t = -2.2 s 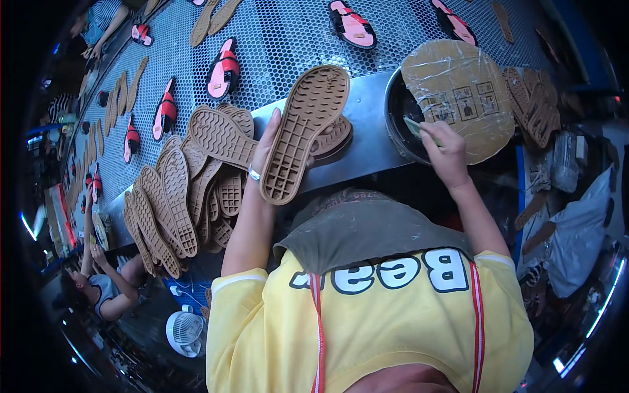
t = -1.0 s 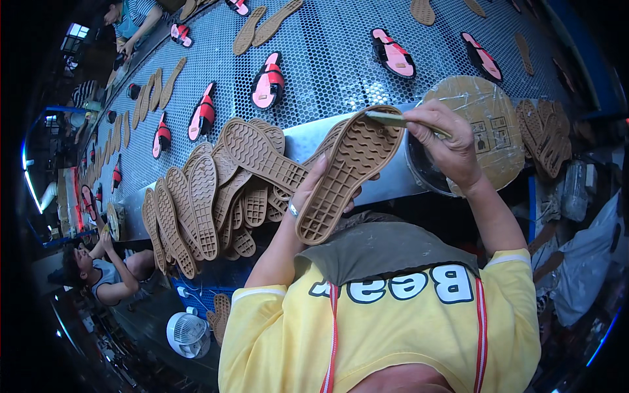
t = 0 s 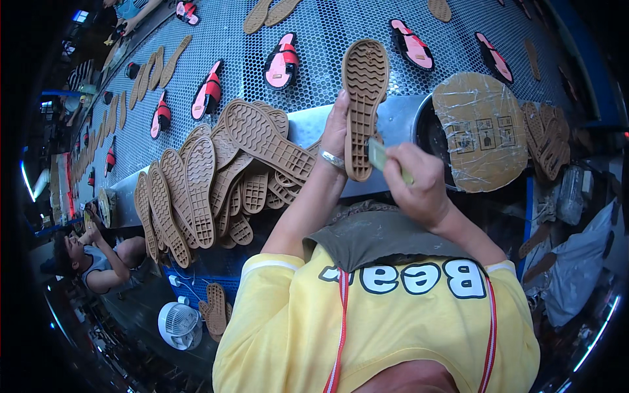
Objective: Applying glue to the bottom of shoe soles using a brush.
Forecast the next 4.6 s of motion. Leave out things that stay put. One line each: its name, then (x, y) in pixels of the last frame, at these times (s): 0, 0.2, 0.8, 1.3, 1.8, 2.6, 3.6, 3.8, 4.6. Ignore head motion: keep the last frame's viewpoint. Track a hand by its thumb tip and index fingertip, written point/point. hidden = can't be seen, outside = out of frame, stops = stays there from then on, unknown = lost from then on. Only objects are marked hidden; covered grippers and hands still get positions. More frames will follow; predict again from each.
pale green glue brush: (387, 160) (403, 173) (369, 150) (426, 94) (436, 81) (417, 78) (447, 92) (448, 116) (532, 165)
tan rubber shoe sole: (364, 108) (355, 107) (359, 121) (366, 123) (372, 122) (363, 131) (373, 138) (383, 139) (491, 58)
left hand: (340, 89)/(368, 91) (334, 86)/(370, 90) (335, 97)/(376, 99) (351, 112)/(374, 101) (359, 107)/(381, 100) (337, 105)/(385, 104) (347, 117)/(389, 118) (371, 120)/(392, 119) (422, 59)/(409, 48)
right hand: (395, 157)/(397, 159) (409, 167)/(404, 162) (392, 165)/(384, 159) (435, 91)/(434, 86) (443, 73)/(436, 75) (426, 97)/(422, 82) (460, 100)/(455, 88) (461, 117)/(458, 110) (543, 172)/(538, 162)

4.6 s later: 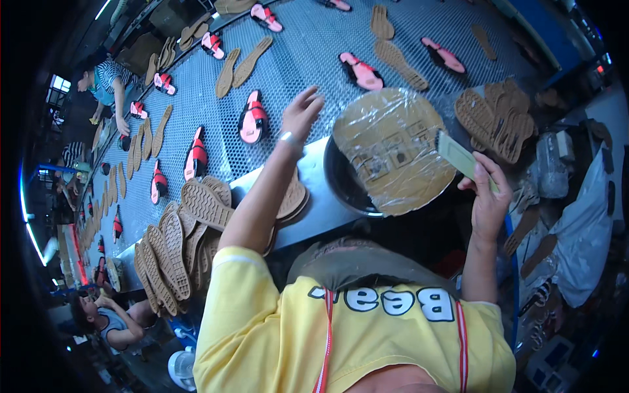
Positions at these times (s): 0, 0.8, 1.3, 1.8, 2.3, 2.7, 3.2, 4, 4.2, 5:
pale green glue brush: (464, 161) (355, 180) (356, 179) (353, 175) (355, 177) (357, 176) (356, 166) (346, 161) (333, 154) (287, 169)
tan rubber shoe sole: (213, 209) (231, 219) (268, 208) (265, 191) (322, 189) (322, 187) (299, 194) (275, 189) (272, 191) (260, 198)
tan rubber shoe sole: hidden (240, 240) (259, 202) (256, 194) (246, 202) stops
left hand: (322, 97)/(315, 89) (225, 222)/(212, 218) (265, 217)/(247, 198) (272, 214)/(263, 200) (334, 187)/(322, 177) (337, 186)/(325, 176) (302, 190)/(306, 182) (257, 176)/(294, 172) (255, 183)/(288, 177) (256, 183)/(285, 176)
right hand: (479, 164)/(473, 154) (361, 186)/(359, 177) (362, 186)/(359, 176) (359, 182)/(357, 173) (364, 178)/(361, 171) (366, 173)/(361, 168) (369, 169)/(364, 157) (359, 160)/(357, 150) (344, 153)/(343, 144) (295, 170)/(291, 161)

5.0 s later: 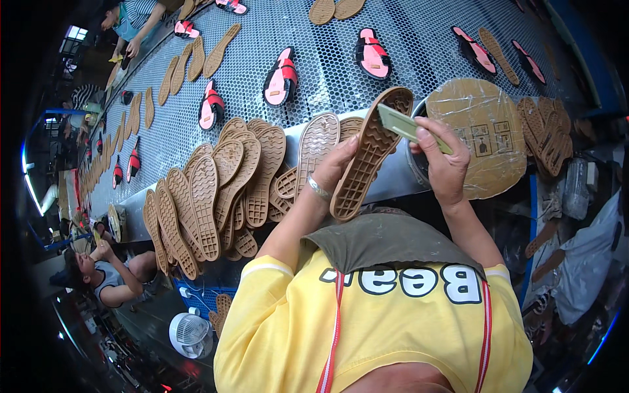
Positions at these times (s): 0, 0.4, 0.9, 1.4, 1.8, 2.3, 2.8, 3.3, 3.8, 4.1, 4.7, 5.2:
pale green glue brush: (410, 128) (378, 158) (359, 186) (356, 191) (390, 152) (428, 160) (429, 155) (400, 133) (415, 123) (404, 118) (388, 192) (431, 82)
tan rubber shoe sole: (370, 152) (362, 139) (362, 123) (366, 129) (372, 146) (328, 153) (333, 157) (346, 170) (343, 165) (355, 150) (350, 113) (369, 142)
left hand: (356, 133)/(380, 134) (337, 116)/(373, 120) (348, 97)/(377, 102) (357, 97)/(383, 112) (363, 108)/(388, 120) (307, 127)/(337, 129) (306, 133)/(342, 134) (316, 143)/(355, 148) (310, 146)/(351, 140) (330, 130)/(362, 126) (326, 92)/(362, 95) (341, 115)/(380, 120)
right hand: (420, 131)/(416, 120) (389, 158)/(382, 150) (369, 190)/(364, 180) (376, 196)/(365, 191) (417, 151)/(410, 148) (434, 167)/(434, 158) (445, 152)/(438, 146) (413, 143)/(409, 130) (423, 124)/(422, 117) (413, 115)/(410, 112) (394, 189)/(394, 186) (436, 92)/(432, 82)

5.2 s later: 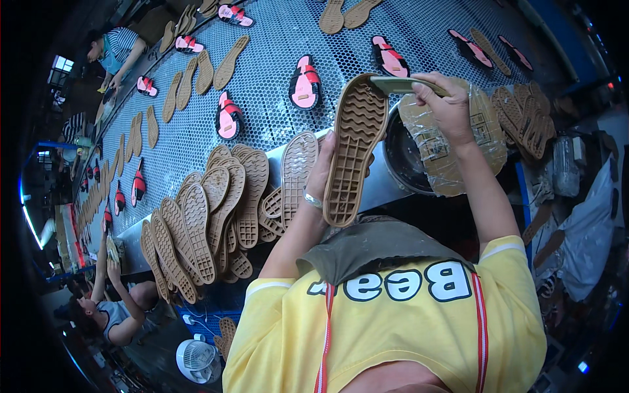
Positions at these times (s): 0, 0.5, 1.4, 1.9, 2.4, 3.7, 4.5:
pale green glue brush: (403, 85) (342, 202) (399, 122) (379, 158) (410, 177) hidden hidden
tan rubber shoe sole: (354, 149) (346, 133) (357, 146) (366, 135) (381, 129) (354, 130) (350, 137)
left hand: (325, 128)/(362, 128) (318, 113)/(357, 115) (335, 127)/(363, 130) (341, 111)/(372, 108) (363, 103)/(390, 109) (406, 176)/(381, 122) (401, 182)/(377, 131)
right hand: (409, 94)/(404, 85) (366, 208)/(358, 204) (410, 122)/(407, 118) (397, 167)/(390, 155) (430, 181)/(428, 170) (412, 183)/(420, 139) (405, 189)/(417, 148)

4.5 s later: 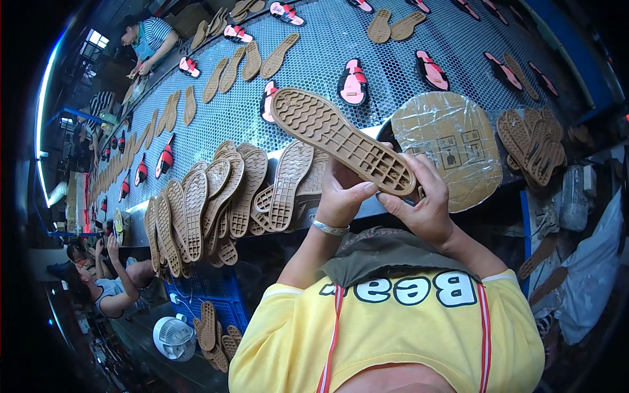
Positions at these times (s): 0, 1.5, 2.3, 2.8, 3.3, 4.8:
pale green glue brush: hidden hidden hidden hidden (536, 127) (393, 175)
tan rubber shoe sole: (341, 141) (357, 131) (369, 130) (502, 53) (470, 63) (470, 63)
tan rubber shoe sole: (288, 185) (288, 185) (288, 185) (288, 185) (287, 184) (357, 167)
left hand: (377, 186)/(364, 137) (390, 189)/(388, 160) (395, 181)/(393, 159) (389, 185)/(386, 159) (272, 197)/(266, 187) (374, 172)/(369, 156)
right hand: (383, 196)/(399, 156) (401, 195)/(431, 150) (406, 194)/(431, 151) (511, 87)/(522, 81) (550, 105)/(537, 104) (398, 179)/(399, 171)

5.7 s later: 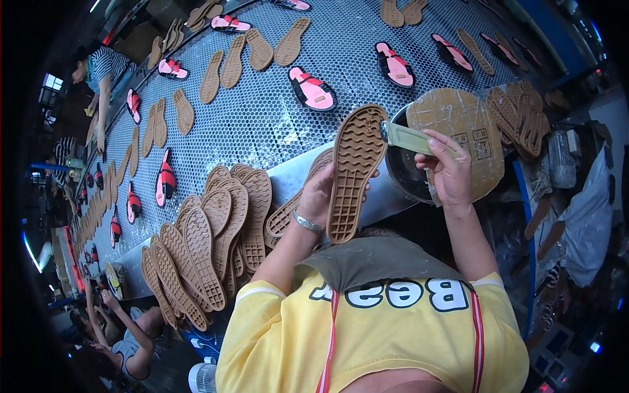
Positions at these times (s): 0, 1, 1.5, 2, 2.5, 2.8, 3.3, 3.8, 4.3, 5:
pale green glue brush: (415, 140) (368, 159) (349, 177) (329, 199) (314, 225) (318, 227) (400, 147) (346, 150) (330, 162) (311, 251)
tan rubber shoe sole: (354, 173) (334, 182) (326, 172) (319, 157) (321, 158) (324, 173) (293, 203) (281, 219) (274, 215) (267, 177)
left hand: (333, 161)/(362, 156) (322, 164)/(349, 152) (307, 149)/(342, 148) (306, 122)/(337, 125) (311, 119)/(342, 120) (321, 130)/(351, 140) (281, 163)/(320, 165) (260, 186)/(310, 183) (251, 184)/(303, 169) (244, 151)/(286, 137)
right hand: (432, 141)/(423, 131) (385, 158)/(376, 149) (362, 178)/(356, 169) (340, 201)/(335, 191) (331, 228)/(322, 218) (343, 232)/(332, 231) (414, 152)/(405, 136) (356, 157)/(347, 147) (342, 159)/(336, 157) (319, 251)/(314, 244)

